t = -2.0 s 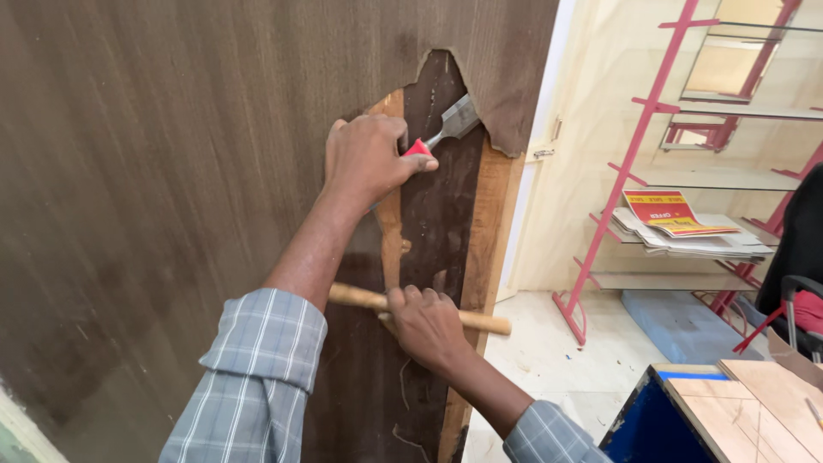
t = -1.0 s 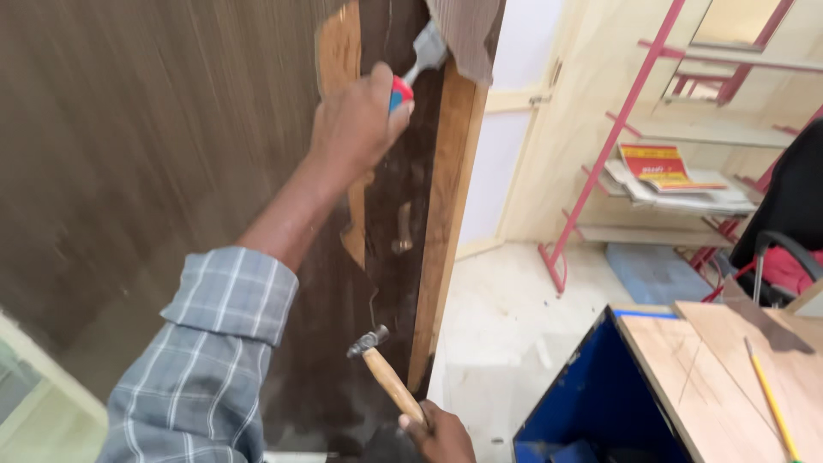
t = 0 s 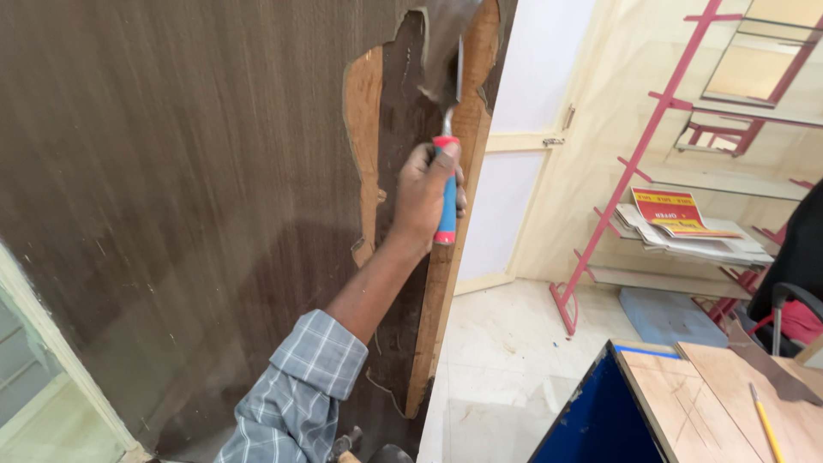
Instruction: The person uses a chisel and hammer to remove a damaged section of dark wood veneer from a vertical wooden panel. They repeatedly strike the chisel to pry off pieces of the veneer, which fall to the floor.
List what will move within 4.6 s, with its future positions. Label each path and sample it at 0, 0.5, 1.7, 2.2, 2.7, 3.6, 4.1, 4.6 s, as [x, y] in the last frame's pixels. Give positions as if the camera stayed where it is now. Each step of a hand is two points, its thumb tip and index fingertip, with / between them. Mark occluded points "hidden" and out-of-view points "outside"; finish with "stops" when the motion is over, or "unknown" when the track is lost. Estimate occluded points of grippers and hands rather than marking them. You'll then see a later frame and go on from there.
chisel with red and blue handle: [447, 139] [428, 217] [344, 176] [348, 178] [318, 214] [385, 392] outside outside
wooden-handled hammer: [414, 420] [474, 366] [384, 230] [390, 232] [377, 254] [431, 439] outside outside
broken piece of dark veneer: [446, 45] [470, 36] [487, 10] [481, 10] outside [482, 329] [462, 394] [370, 393]
left hand: [452, 147]/[451, 165] [445, 230]/[439, 231] [372, 182]/[364, 167] [382, 188]/[374, 171] [360, 214]/[347, 199] [418, 395]/[407, 381] outside outside/[414, 454]

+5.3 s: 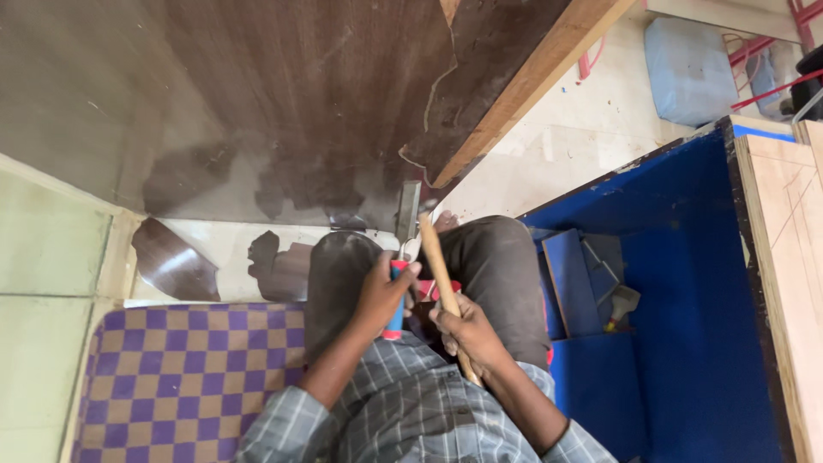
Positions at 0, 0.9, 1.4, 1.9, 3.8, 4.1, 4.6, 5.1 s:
chisel with red and blue handle: [401, 261] [450, 247] [487, 158] [514, 116] [487, 143] [510, 110] [531, 109] [535, 113]
wooden-handled hammer: [445, 289] [494, 298] [504, 282] [513, 273] [515, 270] [517, 269] [521, 276] [598, 234]
left hand: [416, 269]/[410, 263] [449, 262]/[459, 228] [508, 186]/[499, 150] [516, 138]/[506, 117] [512, 114]/[496, 109] [527, 123]/[508, 105] [535, 133]/[528, 89] [535, 139]/[534, 96]
right hand: [436, 312]/[437, 309] [477, 307]/[482, 311] [488, 290]/[490, 293] [496, 279]/[498, 282] [499, 277]/[503, 282] [500, 277]/[505, 283] [503, 284]/[506, 288] [585, 260]/[572, 266]

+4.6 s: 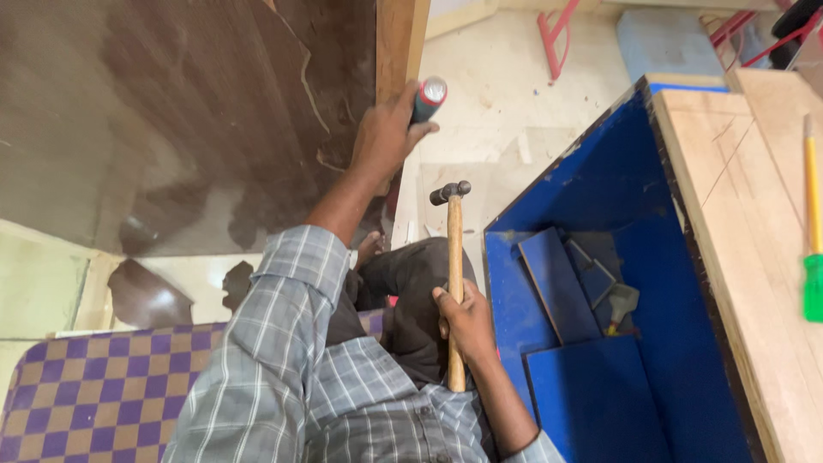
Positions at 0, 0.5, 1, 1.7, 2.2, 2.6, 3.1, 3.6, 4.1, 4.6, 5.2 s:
chisel with red and blue handle: [426, 102] [429, 105] [425, 112] [423, 101] [427, 101] [431, 107] [419, 107] [416, 105] [402, 138] [408, 114] [413, 115]
wooden-handled hammer: [455, 279] [483, 217] [468, 217] [480, 178] [477, 177] [477, 176] [472, 189] [469, 187] [468, 195] [476, 196] [469, 202]
left hand: [436, 126]/[417, 82] [436, 131]/[423, 89] [434, 136]/[419, 93] [434, 126]/[416, 80] [437, 126]/[417, 82] [439, 132]/[418, 103] [432, 130]/[413, 95] [429, 125]/[406, 96] [414, 149]/[394, 122] [422, 132]/[400, 105] [427, 131]/[410, 104]
right hand: [436, 290]/[441, 293] [470, 246]/[466, 257] [450, 233]/[451, 248] [469, 208]/[465, 223] [459, 194]/[465, 213] [462, 190]/[467, 214] [457, 198]/[462, 221] [456, 195]/[460, 220] [457, 205]/[464, 230] [464, 211]/[466, 232] [457, 214]/[463, 231]

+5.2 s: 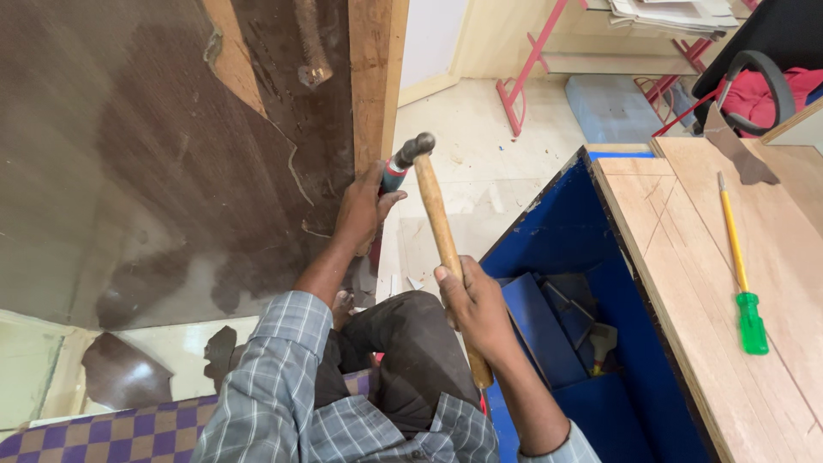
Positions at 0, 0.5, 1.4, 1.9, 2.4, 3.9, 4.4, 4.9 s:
chisel with red and blue handle: [391, 179] [391, 178] [395, 176] [387, 177] [386, 179] [398, 189] [398, 201] [390, 217]
wooden-handled hammer: [449, 257] [452, 246] [445, 239] [451, 234] [456, 238] [485, 258] [483, 258] [469, 262]
left hand: [405, 192]/[388, 169] [403, 194]/[385, 165] [406, 194]/[389, 163] [402, 194]/[383, 163] [400, 195]/[380, 165] [410, 204]/[394, 179] [410, 212]/[397, 189] [402, 229]/[390, 207]
right hand: [439, 270]/[445, 283] [444, 264]/[448, 278] [439, 261]/[446, 273] [445, 253]/[449, 268] [451, 254]/[455, 272] [484, 280]/[482, 292] [483, 281]/[479, 292] [469, 285]/[472, 295]

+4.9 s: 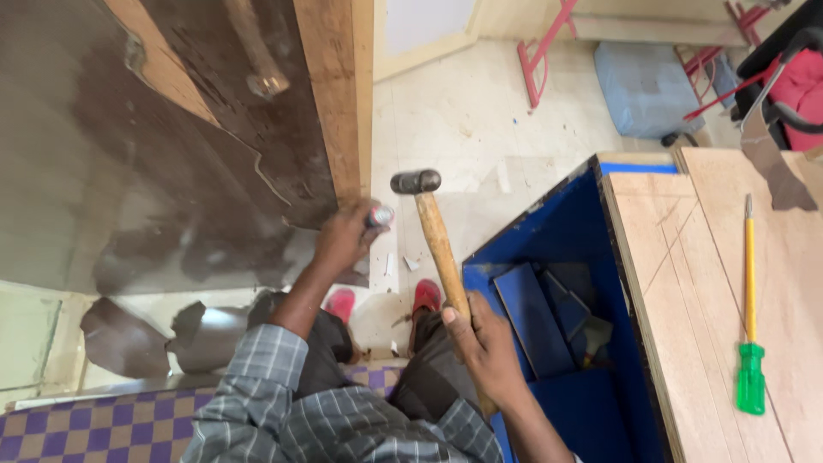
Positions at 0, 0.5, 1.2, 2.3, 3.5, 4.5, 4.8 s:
chisel with red and blue handle: [377, 219] [378, 206] [377, 215] [376, 211] [383, 181] [377, 183] [375, 187]
wooden-handled hammer: [450, 283] [450, 287] [443, 290] [443, 296] [427, 265] [430, 258] [418, 268]
left hand: [389, 232]/[378, 207] [390, 218]/[377, 193] [386, 228]/[375, 203] [387, 226]/[374, 202] [392, 202]/[374, 169] stops
right hand: [446, 310]/[451, 317] [442, 310]/[445, 322] [436, 315]/[438, 320] [437, 326]/[437, 337] [420, 284]/[422, 297] [424, 293]/[422, 297] [409, 287]/[416, 293]

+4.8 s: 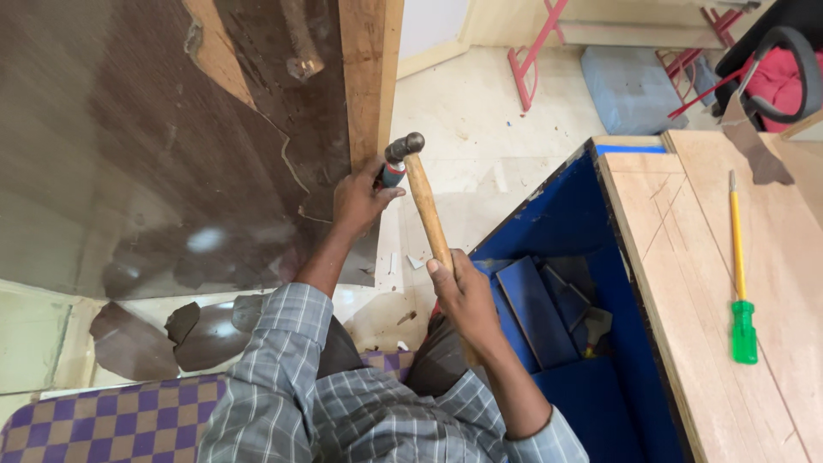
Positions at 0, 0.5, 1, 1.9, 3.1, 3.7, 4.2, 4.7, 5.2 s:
chisel with red and blue handle: [391, 174] [389, 173] [389, 175] [391, 174] [353, 205] [389, 180] [389, 174] [379, 215] [344, 212]
wooden-handled hammer: [437, 244] [439, 244] [437, 249] [438, 246] [461, 268] [462, 265] [466, 250] [445, 248] [461, 289]
left hand: [405, 190]/[388, 162] [403, 190]/[384, 165] [402, 190]/[383, 166] [401, 184]/[381, 166] [370, 212]/[352, 196] [400, 195]/[384, 165] [399, 193]/[384, 164] [387, 227]/[378, 193] [366, 221]/[347, 199]
right hand: [430, 261]/[435, 269] [432, 264]/[434, 273] [430, 266]/[434, 274] [428, 261]/[433, 271] [457, 287]/[454, 302] [457, 286]/[456, 301] [461, 279]/[458, 293] [442, 276]/[446, 279] [450, 307]/[449, 310]

